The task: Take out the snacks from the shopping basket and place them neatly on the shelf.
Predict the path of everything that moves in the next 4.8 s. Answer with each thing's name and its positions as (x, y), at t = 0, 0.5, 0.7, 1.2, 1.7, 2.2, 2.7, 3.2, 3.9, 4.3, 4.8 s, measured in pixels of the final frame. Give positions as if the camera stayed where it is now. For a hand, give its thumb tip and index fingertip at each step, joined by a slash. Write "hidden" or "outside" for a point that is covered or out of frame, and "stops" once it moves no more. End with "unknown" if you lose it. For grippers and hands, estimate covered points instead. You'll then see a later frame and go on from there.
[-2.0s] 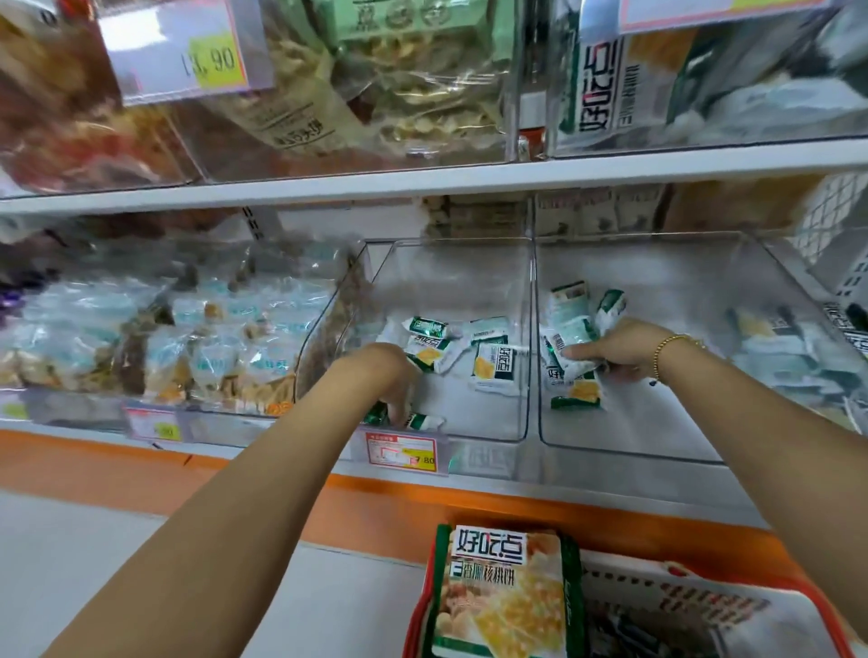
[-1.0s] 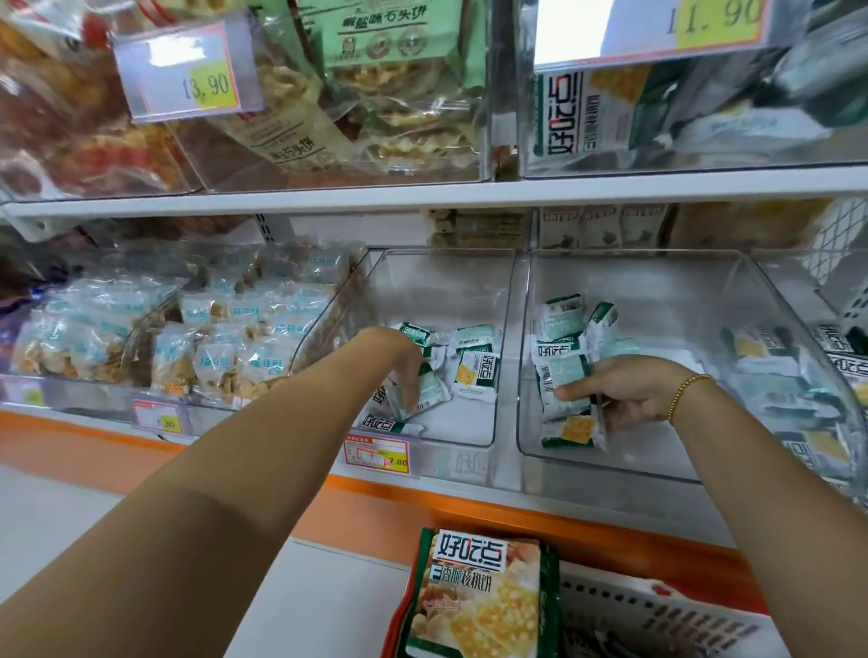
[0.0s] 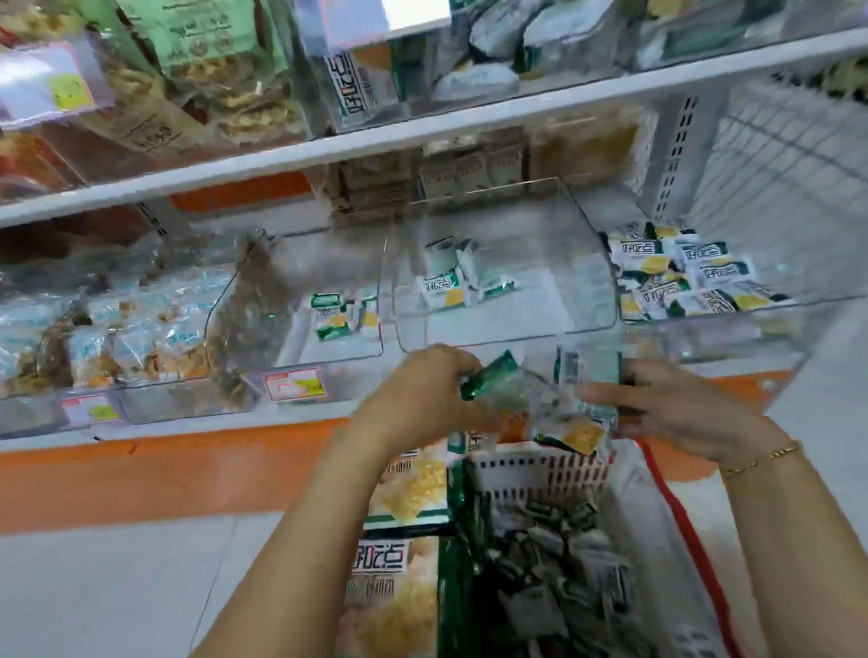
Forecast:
bunch of small green-white biscuit packets: (499, 385) (543, 546) (546, 548) hidden hidden hidden hidden hidden hidden hidden hidden
bunch of small green-white biscuit packets: (579, 399) (609, 546) (586, 544) hidden hidden hidden hidden hidden hidden hidden hidden
bunch of small green-white biscuit packets: (331, 316) (331, 316) (331, 316) (331, 316) (339, 319) (343, 319) (337, 321) (341, 337) (328, 312) (446, 389) (538, 613)
bunch of small green-white biscuit packets: (446, 271) (446, 271) (446, 271) (446, 271) (445, 259) (452, 240) (452, 296) (465, 298) (488, 239) (581, 368) (609, 583)
left hand: (512, 422)/(484, 407) (549, 578)/(526, 561) (539, 523)/(537, 526) (329, 279)/(322, 289) (330, 305)/(335, 279) (351, 304)/(334, 294) (349, 330)/(342, 315) (352, 336)/(334, 336) (336, 335)/(312, 308) (458, 421)/(428, 356) outside/(534, 576)
right hand: (576, 394)/(570, 387) (593, 558)/(598, 553) (589, 519)/(598, 529) (463, 276)/(480, 275) (450, 257)/(432, 237) (436, 245)/(449, 234) (433, 300)/(440, 283) (451, 313)/(469, 288) (464, 262)/(498, 217) (548, 380)/(589, 339) (635, 602)/(630, 570)

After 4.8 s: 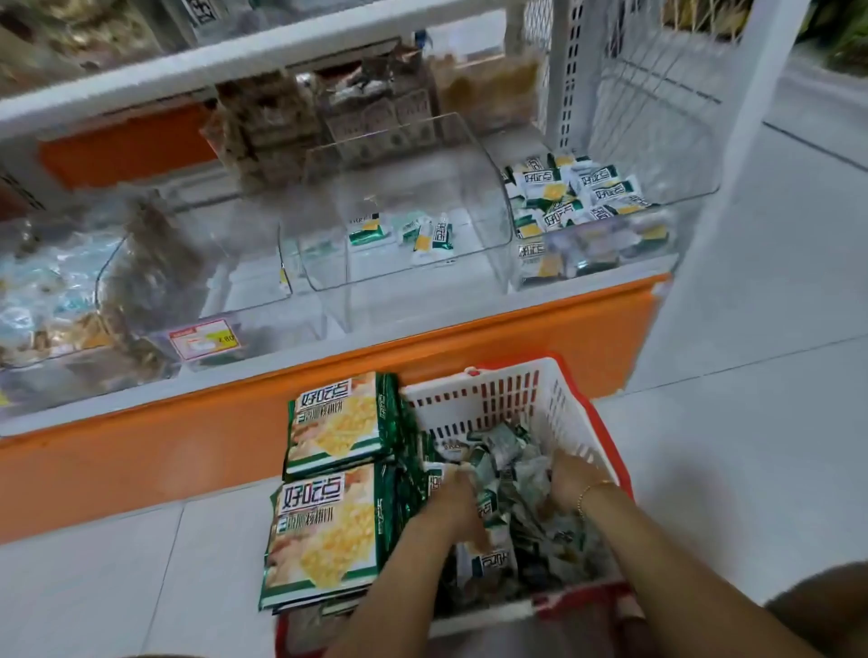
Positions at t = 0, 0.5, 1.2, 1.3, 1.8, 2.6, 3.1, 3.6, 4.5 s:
bunch of small green-white biscuit packets: (468, 509) (416, 451) hidden hidden hidden hidden hidden hidden hidden
bunch of small green-white biscuit packets: hidden hidden (231, 332) (230, 332) (288, 260) (282, 262) (243, 235) (484, 491) hidden
bunch of small green-white biscuit packets: (430, 236) (430, 236) (431, 244) (429, 242) (407, 213) (400, 218) (423, 195) (553, 451) hidden
left hand: (491, 547)/(470, 486) (362, 258)/(340, 293) (209, 341)/(225, 337) (201, 345)/(219, 343) (290, 262)/(269, 269) (296, 266)/(288, 271) (270, 249)/(243, 230) (506, 514)/(473, 479) (258, 238)/(255, 249)
right hand: (556, 488)/(552, 466) (431, 238)/(464, 253) (422, 253)/(439, 229) (422, 254)/(441, 227) (395, 211)/(416, 217) (392, 236)/(405, 220) (404, 225)/(427, 196) (546, 465)/(551, 410) (383, 210)/(395, 207)

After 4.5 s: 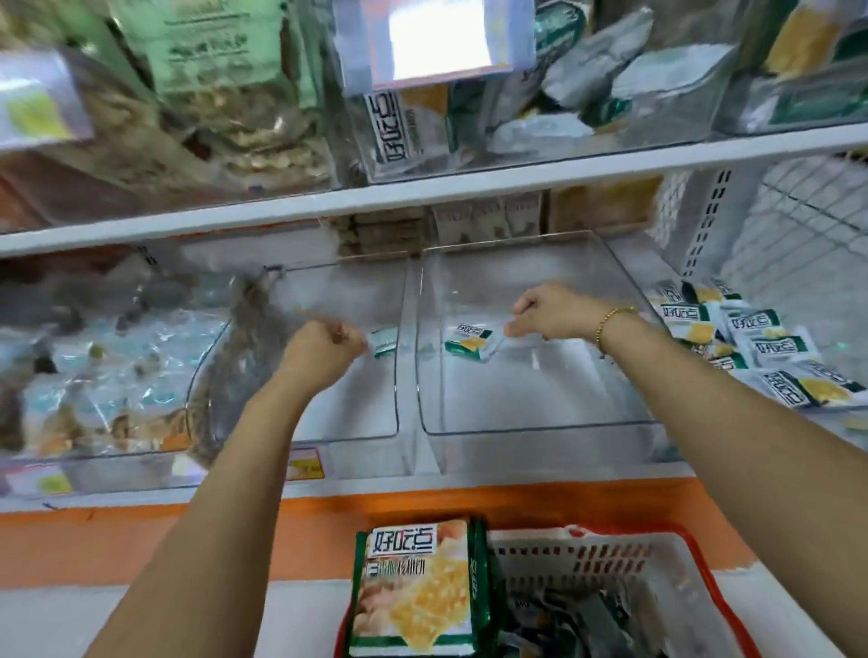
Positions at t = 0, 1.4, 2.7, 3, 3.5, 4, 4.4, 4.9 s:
small green-white biscuit packet: (382, 342) (579, 562) hidden hidden hidden hidden hidden hidden
small green-white biscuit packet: (472, 341) (609, 596) hidden hidden hidden hidden hidden hidden
bunch of small green-white biscuit packets: hidden hidden (678, 317) (676, 322) (671, 305) (681, 322) (701, 261) (593, 432)
bunch of small green-white biscuit packets: hidden hidden (712, 385) (714, 383) (724, 389) (716, 390) (715, 376) (764, 339)
left hand: (360, 342)/(353, 351) (596, 587)/(574, 593) (693, 304)/(685, 284) (691, 338)/(672, 306) (703, 308)/(659, 283) (712, 325)/(674, 292) (744, 272)/(685, 215) (700, 477)/(607, 422)
right hand: (501, 331)/(515, 330) (622, 612)/(628, 614) (749, 405)/(708, 331) (740, 407)/(706, 338) (756, 402)/(719, 353) (751, 406)/(707, 348) (742, 398)/(704, 335) (785, 368)/(777, 291)

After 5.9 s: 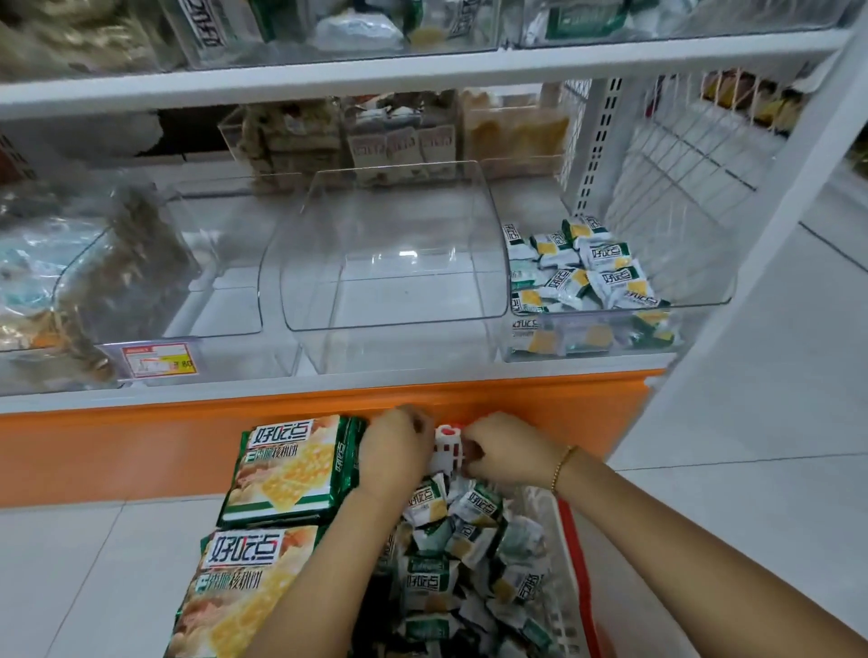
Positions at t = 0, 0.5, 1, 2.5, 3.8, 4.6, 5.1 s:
bunch of small green-white biscuit packets: (530, 304) (530, 304) (524, 306) (530, 298) (430, 509) (449, 479) hidden
bunch of small green-white biscuit packets: hidden hidden (627, 301) (637, 285) (489, 501) (502, 493) hidden
left hand: (422, 420)/(424, 428) (552, 274)/(556, 262) (544, 321)/(537, 307) (539, 307)/(527, 291) (456, 550)/(413, 502) (572, 246)/(571, 237) (539, 274)/(532, 247)
right hand: (463, 466)/(473, 462) (624, 297)/(638, 294) (619, 312)/(656, 306) (629, 308)/(634, 280) (476, 491)/(500, 499) (615, 280)/(627, 288) (593, 318)/(594, 312)

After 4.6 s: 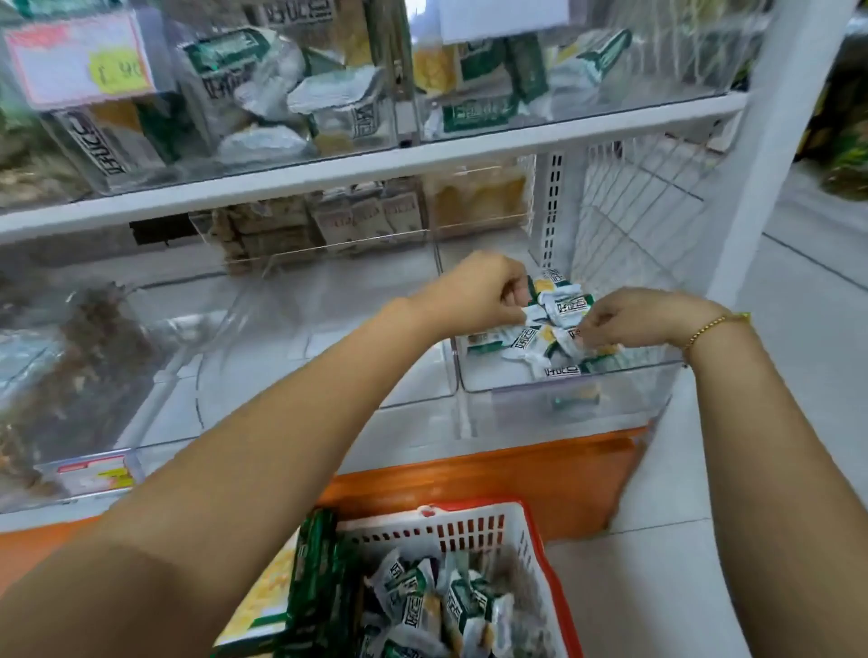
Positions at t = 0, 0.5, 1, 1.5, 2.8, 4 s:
bunch of small green-white biscuit packets: (488, 339) (488, 333) (485, 332) (488, 336) (497, 348) (440, 332)
bunch of small green-white biscuit packets: (559, 361) (561, 370) (572, 346) (568, 364) (578, 360) (567, 343)
left hand: (520, 314)/(518, 305) (503, 336)/(495, 307) (471, 330)/(474, 312) (492, 351)/(516, 325) (518, 358)/(492, 320) (460, 328)/(435, 323)
right hand: (572, 342)/(589, 347) (561, 379)/(564, 371) (558, 338)/(574, 328) (562, 371)/(570, 357) (572, 358)/(589, 339) (587, 332)/(605, 335)

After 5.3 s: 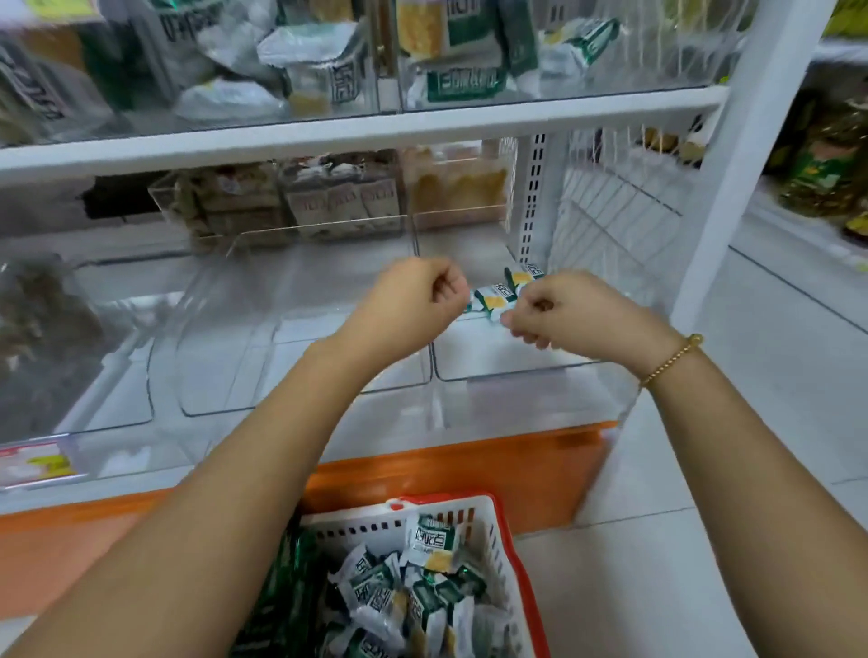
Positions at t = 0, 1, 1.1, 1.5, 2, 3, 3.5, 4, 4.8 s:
bunch of small green-white biscuit packets: hidden (452, 328) (453, 334) (458, 349) (465, 363) (477, 369) (487, 342) (443, 405) (406, 656)
bunch of small green-white biscuit packets: hidden (543, 317) (543, 320) (572, 340) (577, 351) (553, 339) (575, 310) (608, 391) (430, 587)
left hand: (459, 293)/(458, 303) (449, 313)/(476, 286) (452, 317)/(476, 288) (461, 328)/(475, 298) (466, 349)/(461, 341) (486, 375)/(486, 366) (499, 358)/(488, 346) (460, 431)/(434, 401) outside
right hand: (497, 318)/(519, 340) (543, 338)/(524, 304) (542, 340)/(523, 305) (591, 349)/(561, 317) (578, 367)/(560, 337) (554, 351)/(566, 316) (573, 325)/(599, 291) (593, 415)/(629, 377) (424, 612)/(455, 617)

